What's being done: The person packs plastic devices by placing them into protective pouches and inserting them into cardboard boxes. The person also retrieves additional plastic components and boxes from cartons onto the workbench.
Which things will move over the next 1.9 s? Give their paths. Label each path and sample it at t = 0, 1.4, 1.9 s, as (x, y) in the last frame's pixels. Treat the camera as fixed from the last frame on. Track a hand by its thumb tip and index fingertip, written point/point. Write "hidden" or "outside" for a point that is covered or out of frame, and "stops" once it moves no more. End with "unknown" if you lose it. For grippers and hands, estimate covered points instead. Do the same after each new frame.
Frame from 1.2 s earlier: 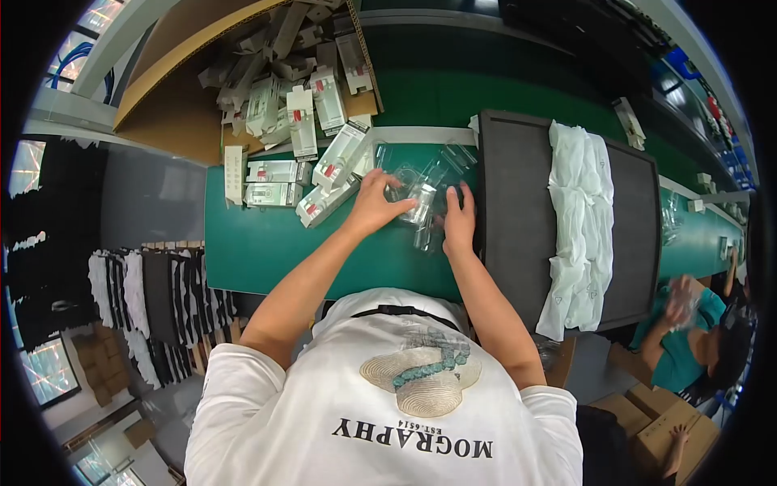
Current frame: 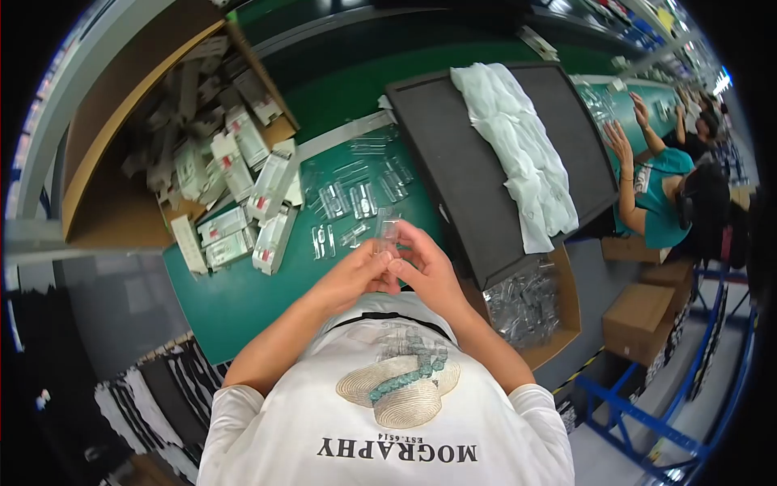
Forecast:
clear plastic blister shell: (387, 231) (500, 190) (415, 172)
white protective pouch: hidden (479, 267) (405, 294)
left hand: (389, 254)/(397, 249) (488, 280)/(477, 253) (360, 260)/(370, 235)
right hand: (390, 267)/(394, 222) (511, 222)/(528, 191) (432, 218)/(441, 172)

